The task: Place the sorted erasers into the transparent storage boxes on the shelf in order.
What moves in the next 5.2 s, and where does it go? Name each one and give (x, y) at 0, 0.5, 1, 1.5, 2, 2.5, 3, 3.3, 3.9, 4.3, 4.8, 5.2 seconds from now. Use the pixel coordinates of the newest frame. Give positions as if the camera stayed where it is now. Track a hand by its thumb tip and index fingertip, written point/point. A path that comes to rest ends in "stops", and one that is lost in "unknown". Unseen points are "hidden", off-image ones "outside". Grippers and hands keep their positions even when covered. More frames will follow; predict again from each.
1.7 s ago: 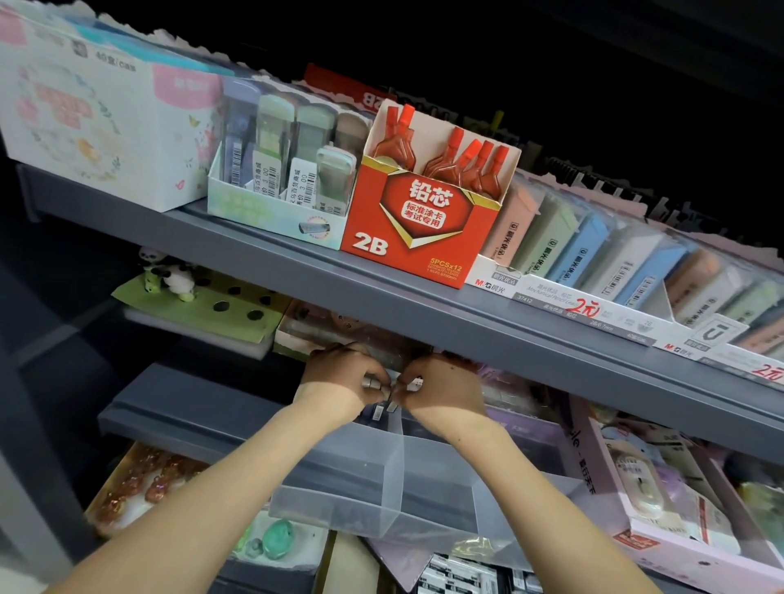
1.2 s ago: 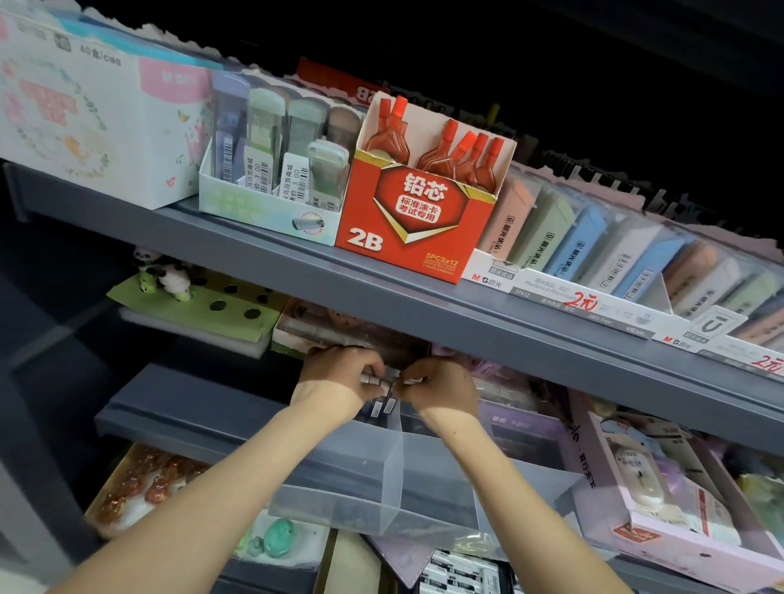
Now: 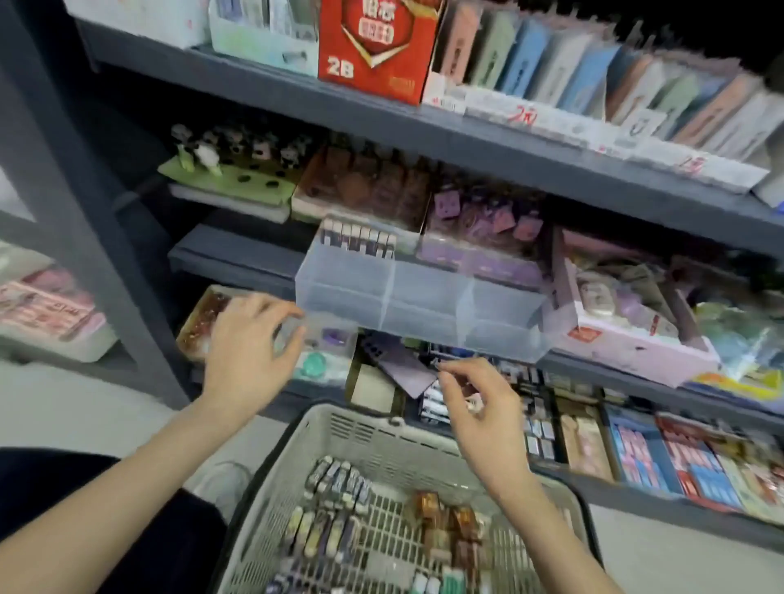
purple-sleeved white eraser: hidden (354, 539) (346, 527) (362, 531) (376, 527) (388, 436) (383, 372) (401, 275) (331, 228) (331, 233) (330, 231) hidden
purple-sleeved white eraser: hidden hidden hidden hidden (367, 528) (367, 447) (364, 350) (314, 278) (280, 241) (295, 252) (295, 239) (306, 214)
purple-sleeved white eraser: hidden hidden hidden hidden (366, 542) (358, 448) (350, 380) (297, 300) (271, 261) (284, 270) (284, 258) (291, 213)
purple-sleeved white eraser: hidden hidden hidden hidden (369, 535) (361, 421) (339, 343) (282, 264) (257, 231) (276, 243) (275, 231) (270, 210)
left hand: (301, 325)/(297, 318) (279, 490)/(275, 437) (280, 489)/(275, 434) (279, 488)/(276, 432) (283, 488)/(280, 433) (387, 418)/(395, 426) (374, 360)/(378, 349) (326, 277)/(320, 268) (289, 228)/(281, 231) (303, 238)/(294, 242) (306, 229)/(295, 230) (314, 220)/(312, 217)
right hand: (439, 371)/(430, 372) (345, 544)/(358, 541) (321, 528)/(352, 523) (339, 538)/(366, 522) (348, 538)/(377, 518) (367, 448)/(356, 417) (367, 381)/(350, 342) (378, 276)/(377, 258) (333, 229)/(336, 219) (336, 240)/(327, 233) (328, 230)/(335, 219) (316, 200)/(307, 195)

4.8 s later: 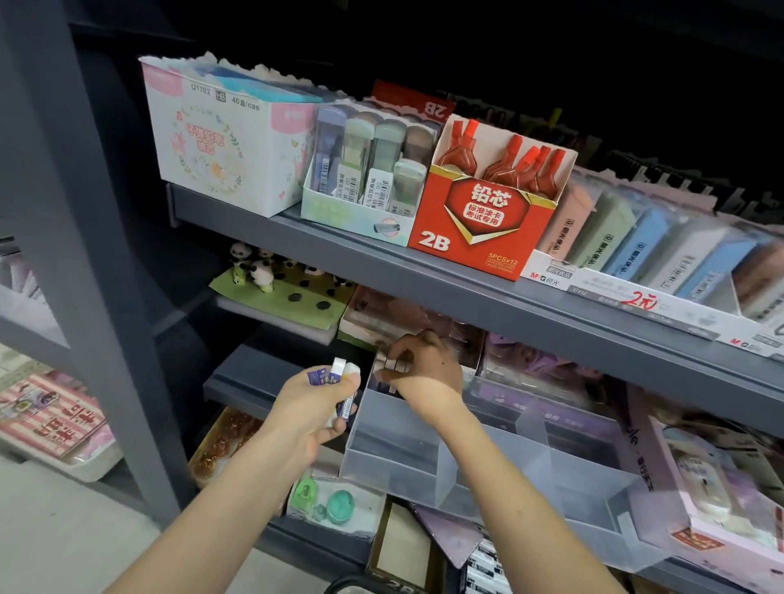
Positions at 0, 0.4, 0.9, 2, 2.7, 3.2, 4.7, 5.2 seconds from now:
purple-sleeved white eraser: (349, 389) (367, 370) (397, 381) (390, 374) (390, 374) hidden hidden hidden
purple-sleeved white eraser: (333, 408) (349, 364) (326, 367) (430, 353) (402, 375) hidden hidden hidden
purple-sleeved white eraser: (326, 375) (327, 360) (307, 352) (319, 355) (352, 377) (401, 371) (420, 377) hidden
left hand: (361, 374)/(348, 376) (374, 373)/(372, 369) (341, 360)/(341, 366) (352, 355)/(351, 360) (363, 373)/(359, 360) (399, 386)/(397, 365) (388, 380)/(386, 360) (358, 430)/(356, 398)
right hand: (380, 365)/(388, 351) (378, 350)/(369, 342) (402, 379)/(398, 366) (433, 354)/(436, 345) (394, 376)/(396, 360) (396, 368)/(394, 350) (404, 382)/(413, 364) (493, 502)/(502, 502)

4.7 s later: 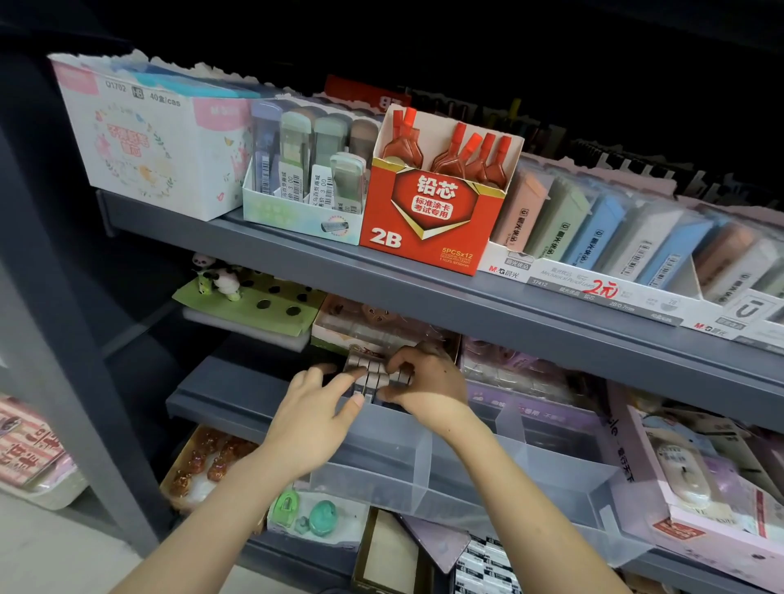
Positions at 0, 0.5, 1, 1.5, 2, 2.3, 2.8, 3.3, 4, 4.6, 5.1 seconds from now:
purple-sleeved white eraser: hidden hidden outside outside outside outside outside (486, 490) (406, 386) (397, 382) hidden
purple-sleeved white eraser: hidden hidden outside outside outside outside outside (439, 472) (336, 364) (338, 355) (376, 371)
purple-sleeved white eraser: hidden hidden hidden hidden outside outside outside (410, 456) (320, 357) (322, 358) (354, 369)
left hand: (359, 384)/(358, 363) (323, 439)/(322, 405) outside outside outside outside outside (423, 475)/(436, 494) (337, 362)/(345, 380) (337, 362)/(343, 378) (368, 381)/(373, 391)
right hand: (377, 386)/(387, 366) (463, 507)/(472, 506) outside outside outside outside outside/(446, 584) (469, 476)/(472, 441) (406, 392)/(409, 376) (392, 384)/(397, 365) (383, 368)/(383, 351)

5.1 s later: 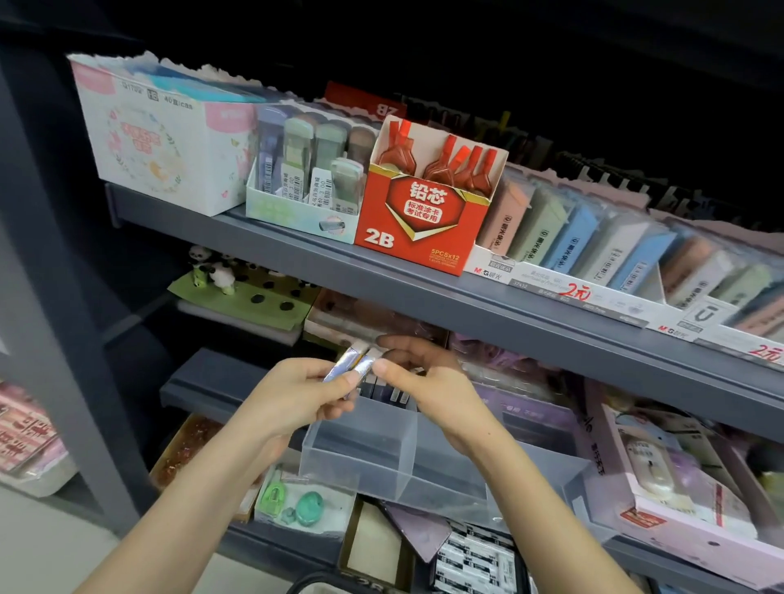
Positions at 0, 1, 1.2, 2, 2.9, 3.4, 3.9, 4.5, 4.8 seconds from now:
purple-sleeved white eraser: (366, 364) (398, 378) (402, 379) hidden hidden hidden hidden hidden hidden
purple-sleeved white eraser: (345, 363) (345, 363) (360, 369) (409, 380) hidden hidden hidden hidden hidden
left hand: (358, 374)/(363, 384) (333, 371)/(342, 363) (344, 380)/(350, 365) (351, 389)/(334, 353) (305, 493)/(309, 456) outside outside outside outside
right hand: (373, 362)/(374, 346) (390, 383)/(389, 365) (387, 382)/(398, 364) (406, 382)/(403, 369) (440, 550)/(442, 545) outside outside outside outside

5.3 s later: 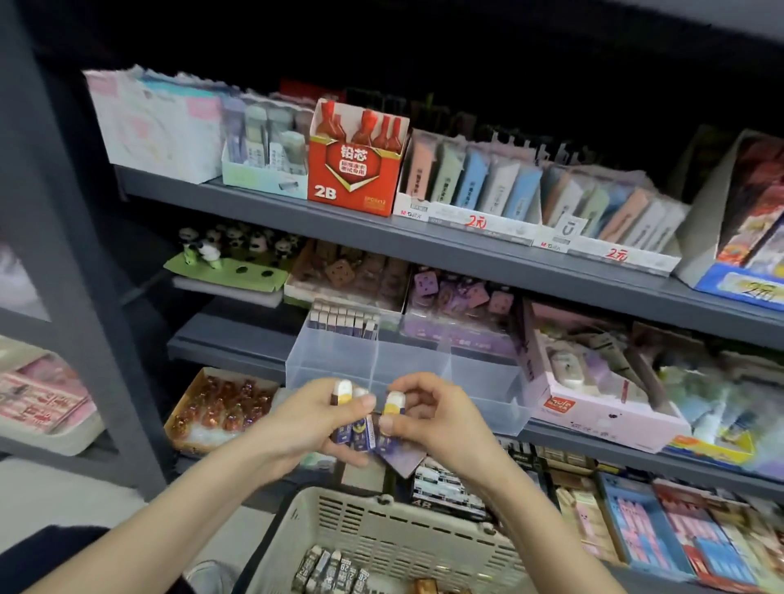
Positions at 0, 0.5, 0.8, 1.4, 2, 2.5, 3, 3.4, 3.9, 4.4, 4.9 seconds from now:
purple-sleeved white eraser: (391, 416) (397, 321) (392, 303) (381, 301) (377, 309) (373, 315) hidden hidden hidden hidden hidden
purple-sleeved white eraser: (361, 420) (343, 296) (353, 287) (354, 294) (355, 295) (345, 297) (345, 310) (322, 319) (313, 316) stops
purple-sleeved white eraser: (343, 410) (336, 299) (351, 289) (352, 294) (352, 293) (337, 296) (316, 314) (256, 328) (283, 319) (301, 306) (339, 298)
left hand: (376, 398)/(379, 412) (361, 307)/(347, 306) (381, 308)/(360, 300) (373, 314)/(358, 303) (375, 310)/(359, 299) (358, 314)/(354, 306) (341, 327)/(335, 325) (272, 307)/(271, 314) (289, 313)/(292, 310) (303, 312)/(306, 300) (301, 298)/(302, 290)
right hand: (375, 424)/(384, 396) (403, 323)/(406, 329) (400, 314)/(396, 313) (386, 298)/(382, 298) (374, 312)/(370, 310) (379, 301)/(374, 296) (354, 307)/(349, 302) (331, 311)/(328, 304) (326, 319)/(313, 313) (317, 303)/(314, 296) (346, 292)/(341, 291)

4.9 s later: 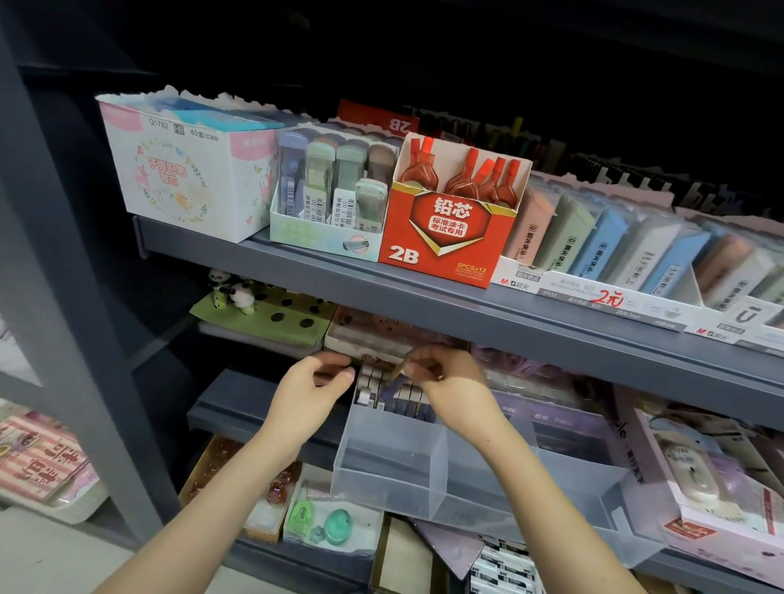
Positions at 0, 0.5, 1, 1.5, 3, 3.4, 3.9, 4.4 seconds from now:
purple-sleeved white eraser: (398, 371) (372, 394) (374, 392) (378, 398) stops
left hand: (351, 367)/(352, 356) (362, 393)/(361, 371) (366, 399)/(362, 373) (351, 387)/(350, 375) outside outside outside outside/(503, 573)
right hand: (406, 361)/(400, 360) (374, 390)/(370, 384) (372, 392)/(374, 383) (386, 391)/(384, 380) outside outside outside outside/(472, 581)

